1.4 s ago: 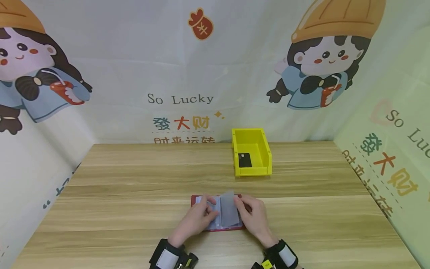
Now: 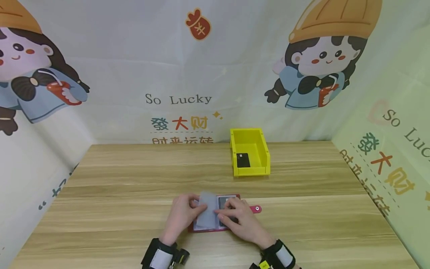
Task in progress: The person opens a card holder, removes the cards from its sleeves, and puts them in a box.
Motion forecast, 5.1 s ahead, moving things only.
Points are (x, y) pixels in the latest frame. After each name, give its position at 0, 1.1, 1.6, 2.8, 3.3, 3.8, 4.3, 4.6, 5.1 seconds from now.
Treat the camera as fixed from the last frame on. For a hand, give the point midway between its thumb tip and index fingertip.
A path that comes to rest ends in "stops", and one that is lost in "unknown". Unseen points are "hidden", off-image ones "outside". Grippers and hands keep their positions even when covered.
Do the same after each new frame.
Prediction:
left hand: (201, 198) (205, 206) (211, 206) stops
right hand: (212, 209) (219, 204) stops

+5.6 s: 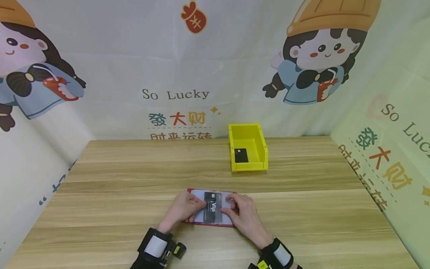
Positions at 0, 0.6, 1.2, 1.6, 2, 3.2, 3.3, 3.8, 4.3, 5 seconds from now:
black VIP card: (213, 207) (206, 208) (211, 207) (220, 206) (224, 206) (236, 187) (238, 182) (244, 161) (246, 151) (243, 148)
left hand: (200, 201) (195, 202) (199, 199) (209, 199) (211, 200) (215, 195) stops
right hand: (218, 200) (219, 201) (219, 199) (220, 199) (223, 199) (233, 183) (235, 179) (241, 160) (242, 150) (239, 147)

